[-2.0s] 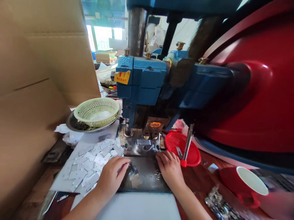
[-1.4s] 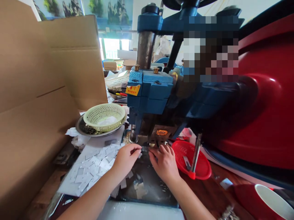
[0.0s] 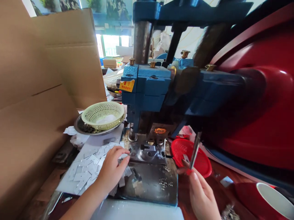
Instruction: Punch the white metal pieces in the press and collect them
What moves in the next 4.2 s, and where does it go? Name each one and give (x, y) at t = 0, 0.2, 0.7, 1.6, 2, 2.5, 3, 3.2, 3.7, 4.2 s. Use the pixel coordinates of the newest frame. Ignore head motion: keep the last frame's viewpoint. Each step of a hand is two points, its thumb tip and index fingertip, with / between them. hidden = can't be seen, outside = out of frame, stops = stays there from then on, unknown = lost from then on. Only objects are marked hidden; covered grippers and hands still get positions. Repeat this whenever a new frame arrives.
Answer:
white metal plate: (148, 148) (148, 148) (166, 153) (187, 162) stops
white metal plate: hidden hidden hidden (139, 167) (140, 164) (140, 155) (149, 145) (150, 147) stops
left hand: (126, 157)/(130, 154) (128, 174)/(132, 173) (130, 179)/(133, 173) (138, 168)/(143, 167) (143, 167)/(142, 165) (134, 157)/(137, 153) (144, 145)/(147, 142) (145, 146)/(149, 140) (143, 192)/(144, 186) (139, 187)/(143, 183)
right hand: (192, 175)/(182, 168) (192, 168)/(179, 160) (169, 150)/(169, 152) (164, 164)/(162, 161) (165, 170)/(163, 173) (154, 151)/(148, 147) (154, 146)/(153, 145) (154, 145)/(152, 143) (166, 165)/(163, 163) (164, 166)/(160, 160)

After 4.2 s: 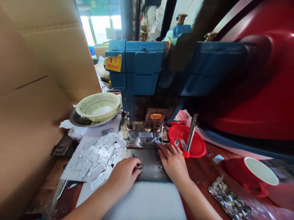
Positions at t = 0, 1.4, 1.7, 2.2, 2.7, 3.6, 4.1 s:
small dark metal tab: (139, 166) (140, 151) (138, 141) (141, 134) (143, 134) (140, 133) (143, 133)
left hand: (138, 169)/(142, 166) (139, 152)/(143, 151) (137, 144)/(139, 140) (140, 134)/(142, 133) (142, 132)/(143, 131) (138, 131)/(139, 131) (141, 132)/(142, 132)
right hand: (161, 150)/(158, 145) (156, 149)/(153, 148) (153, 134)/(151, 136) (148, 141)/(147, 135) stops

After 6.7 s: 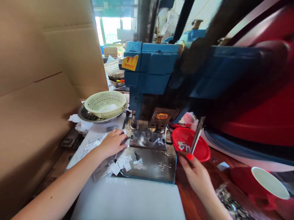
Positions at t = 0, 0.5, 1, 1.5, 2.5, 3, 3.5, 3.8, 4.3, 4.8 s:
white metal plate: hidden hidden (138, 146) (145, 147) (152, 135) (150, 135) stops
small dark metal tab: (136, 156) (136, 156) hidden hidden hidden hidden (143, 165) (141, 147) (146, 135) (146, 133)
left hand: (126, 145)/(127, 139) (129, 146)/(126, 147) (132, 135)/(141, 141) (136, 135)/(144, 141) (144, 133)/(145, 129) (142, 168)/(141, 168) (141, 164)/(142, 165) (138, 147)/(141, 148) (143, 132)/(146, 132) (143, 130)/(145, 129)
right hand: (182, 157)/(179, 154) (168, 156)/(165, 158) (153, 136)/(150, 133) (152, 149)/(148, 148) (159, 135)/(158, 133) (165, 148)/(162, 144) (164, 149)/(162, 149) (161, 137)/(159, 138) (153, 136)/(150, 135) (153, 135)/(151, 135)

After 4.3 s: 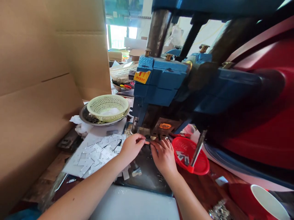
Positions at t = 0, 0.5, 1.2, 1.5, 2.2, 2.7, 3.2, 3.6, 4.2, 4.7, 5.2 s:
white metal plate: (150, 142) (149, 141) (151, 141) (151, 141) (151, 141) (152, 141) (150, 142) (150, 142) (182, 156) (182, 156) hidden
white metal plate: hidden hidden hidden hidden hidden hidden hidden hidden (131, 171) (128, 170) (137, 155)
left hand: (144, 139)/(146, 139) (143, 137)/(145, 136) (146, 137)/(147, 137) (145, 138)/(146, 138) (146, 138)/(147, 138) (145, 137)/(146, 136) (130, 144)/(133, 143) (121, 176)/(130, 171) (129, 175)/(133, 168) (125, 172)/(128, 170) (133, 155)/(136, 149)
right hand: (153, 144)/(150, 142) (153, 143)/(151, 142) (159, 147)/(151, 139) (159, 147)/(149, 140) (160, 148)/(151, 142) (161, 146)/(155, 143) (188, 168)/(182, 161) (158, 144)/(158, 142) (177, 164)/(175, 163) (166, 157)/(163, 158) (153, 141)/(152, 142)

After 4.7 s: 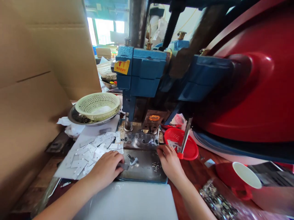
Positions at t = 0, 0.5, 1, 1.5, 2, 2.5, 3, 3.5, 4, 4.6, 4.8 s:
white metal plate: (124, 166) (131, 150) (138, 152) (142, 141) (143, 135) stops
small dark metal tab: hidden hidden hidden hidden hidden hidden hidden (134, 158) (133, 148) (140, 133) (141, 135)
left hand: (121, 168)/(123, 165) (127, 150)/(129, 144) (139, 154)/(140, 155) (132, 145)/(137, 137) (140, 143)/(143, 136) (132, 161)/(134, 157) (132, 160)/(134, 157) (131, 159)/(136, 155) (130, 148)/(132, 146) (140, 133)/(140, 133) (140, 133)/(141, 133)
right hand: (159, 148)/(156, 149) (146, 134)/(145, 136) (141, 152)/(139, 154) (149, 139)/(146, 138) (146, 132)/(144, 131) (162, 147)/(159, 145) (160, 151)/(156, 146) (157, 149)/(154, 148) (148, 133)/(146, 135) (148, 140)/(145, 134) (147, 140)/(144, 135)

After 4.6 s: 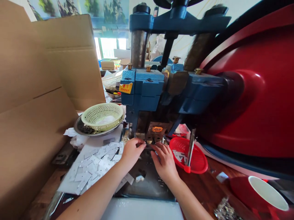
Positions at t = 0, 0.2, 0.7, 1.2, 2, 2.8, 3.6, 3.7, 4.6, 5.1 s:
white metal plate: (148, 147) (148, 147) (148, 147) (179, 155) (179, 155) (179, 155) hidden hidden hidden hidden
white metal plate: hidden hidden hidden hidden hidden hidden (133, 166) (135, 168) (149, 146) (148, 146)
left hand: (144, 144)/(144, 143) (144, 143)/(145, 143) (141, 142)/(142, 140) (129, 160)/(131, 160) (124, 165)/(125, 162) (121, 164)/(123, 160) (130, 166)/(128, 168) (133, 165)/(132, 169) (144, 147)/(145, 147) (144, 144)/(146, 139)
right hand: (152, 151)/(150, 145) (152, 152)/(148, 146) (153, 151)/(151, 147) (193, 167)/(176, 156) (184, 157)/(183, 155) (162, 159)/(158, 161) (138, 162)/(134, 164) (137, 162)/(136, 170) (152, 147)/(150, 147) (152, 144)/(151, 142)

